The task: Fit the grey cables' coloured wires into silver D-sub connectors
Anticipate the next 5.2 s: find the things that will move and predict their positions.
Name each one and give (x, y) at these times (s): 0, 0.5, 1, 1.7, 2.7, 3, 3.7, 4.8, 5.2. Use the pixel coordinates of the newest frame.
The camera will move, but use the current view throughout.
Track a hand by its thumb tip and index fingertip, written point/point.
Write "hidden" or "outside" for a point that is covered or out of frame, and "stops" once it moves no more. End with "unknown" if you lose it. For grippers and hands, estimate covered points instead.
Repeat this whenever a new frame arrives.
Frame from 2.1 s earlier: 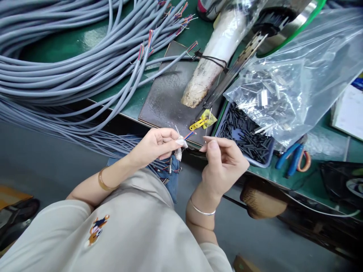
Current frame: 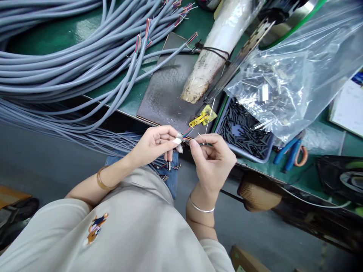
right hand: (192, 141)/(191, 145) (191, 139)/(188, 141) (188, 142)/(190, 147) (188, 141)/(189, 143) (189, 140)/(188, 144) (189, 140)/(188, 137) (191, 139)/(188, 140) (191, 141)/(188, 144) (196, 141)/(190, 140)

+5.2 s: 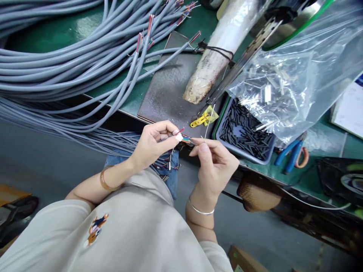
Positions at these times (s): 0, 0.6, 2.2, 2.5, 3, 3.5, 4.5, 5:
grey cable with coloured wires: (177, 138) (175, 137) (146, 138) (142, 148) (158, 142) (173, 142) (183, 166) (171, 136)
thin solder wire: (209, 122) (210, 126) hidden (215, 129) (221, 135) (211, 129) hidden hidden
left hand: (185, 138)/(177, 140) (188, 136)/(175, 137) (151, 141)/(147, 140) (142, 148)/(141, 147) (163, 143)/(154, 141) (186, 149)/(170, 145) (189, 168)/(190, 178) (180, 138)/(169, 140)
right hand: (198, 142)/(191, 140) (189, 148)/(190, 137) unknown

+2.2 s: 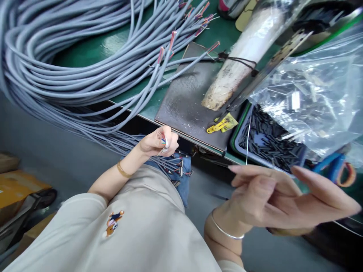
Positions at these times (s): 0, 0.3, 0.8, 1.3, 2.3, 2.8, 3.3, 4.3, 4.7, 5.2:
grey cable with coloured wires: (163, 142) (158, 151) (174, 146) (191, 147) (202, 171) (189, 141) (203, 150) (198, 135) (202, 131) (203, 129)
silver D-sub connector: hidden hidden hidden hidden hidden (293, 132) (229, 156) (218, 135) (219, 129) (221, 127)
thin solder wire: hidden (236, 136) (243, 142) (231, 136) hidden hidden hidden hidden hidden hidden
left hand: (169, 144)/(162, 144) (159, 151)/(156, 150) (181, 147)/(170, 145) (204, 155)/(187, 150) (209, 173)/(210, 183) (198, 143)/(186, 144) (211, 154)/(203, 155) (208, 138)/(202, 141) (212, 132)/(208, 137) (214, 130)/(208, 134)

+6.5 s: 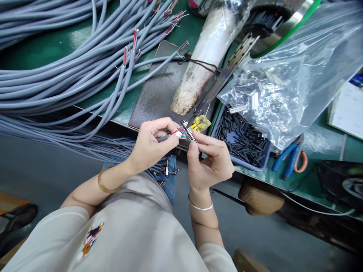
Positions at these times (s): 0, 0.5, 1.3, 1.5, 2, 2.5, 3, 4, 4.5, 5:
grey cable with coloured wires: (174, 135) (174, 135) (173, 137) (172, 136) (173, 133) (174, 134) (174, 131) (174, 136) (163, 146) (157, 150)
silver D-sub connector: (188, 131) (189, 130) (186, 134) (186, 132) (188, 128) (186, 131) (185, 128) (186, 134) (178, 140) (177, 146)
thin solder wire: hidden hidden hidden hidden hidden hidden hidden hidden (230, 141) (214, 142)
left hand: (180, 136)/(176, 141) (181, 134)/(177, 140) (181, 138)/(178, 144) (179, 138)/(175, 142) (181, 134)/(178, 140) (182, 136)/(176, 141) (181, 132)/(176, 135) (181, 140)/(176, 135) (171, 150)/(169, 145) (162, 155)/(156, 152)
right hand: (190, 142)/(192, 148) (187, 140)/(192, 145) (190, 142)/(193, 147) (187, 142)/(190, 147) (186, 137)/(190, 141) (186, 139)/(190, 146) (185, 136)/(188, 142) (187, 143)/(190, 149) (241, 172)/(273, 170) (202, 168)/(218, 163)

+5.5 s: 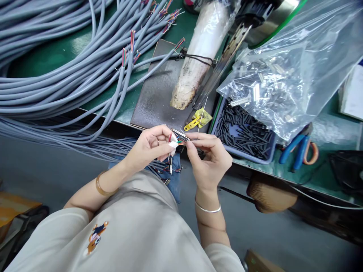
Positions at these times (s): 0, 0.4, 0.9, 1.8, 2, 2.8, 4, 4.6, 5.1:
grey cable with coloured wires: (172, 142) (172, 134) (173, 126) (173, 127) (174, 126) (171, 128) (171, 128) (173, 128) (171, 135)
silver D-sub connector: (181, 136) (182, 128) (186, 123) (187, 120) (187, 120) (186, 123) (186, 123) (188, 120) (187, 130)
thin solder wire: (201, 117) (204, 116) (204, 113) hidden hidden hidden hidden (206, 109) (226, 116)
left hand: (182, 148)/(172, 143) (181, 135)/(173, 137) (181, 129)/(176, 131) (182, 128)/(178, 130) (181, 127)/(177, 130) (180, 130)/(176, 133) (180, 130)/(176, 132) (181, 130)/(179, 133) (179, 141)/(176, 141)
right hand: (187, 142)/(189, 144) (186, 142)/(188, 145) (189, 138)/(192, 142) (188, 134)/(190, 136) (188, 135)/(190, 139) (193, 137)/(193, 137) (188, 133)/(191, 140) (187, 130)/(189, 135) (211, 149)/(220, 138)

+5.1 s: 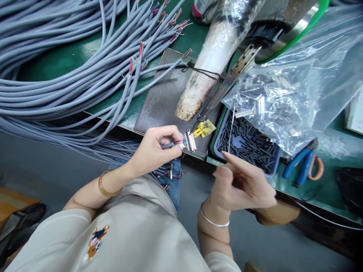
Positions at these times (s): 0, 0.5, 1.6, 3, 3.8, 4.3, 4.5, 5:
grey cable with coloured wires: (174, 144) (176, 156) (174, 153) (167, 152) (175, 140) (176, 137) (177, 137) (175, 148)
silver D-sub connector: (191, 141) (197, 156) (188, 149) (182, 145) (187, 133) (189, 131) (191, 131) (190, 139)
thin solder wire: (231, 130) (214, 137) (215, 132) hidden (218, 127) hidden hidden hidden
left hand: (182, 150)/(179, 150) (186, 165)/(178, 155) (178, 157)/(179, 153) (176, 161)/(167, 154) (187, 141)/(176, 142) (190, 138)/(178, 140) (188, 138)/(178, 140) (182, 154)/(184, 147)
right hand: (215, 161)/(224, 152) (189, 160)/(192, 148) (187, 160)/(188, 168) unknown

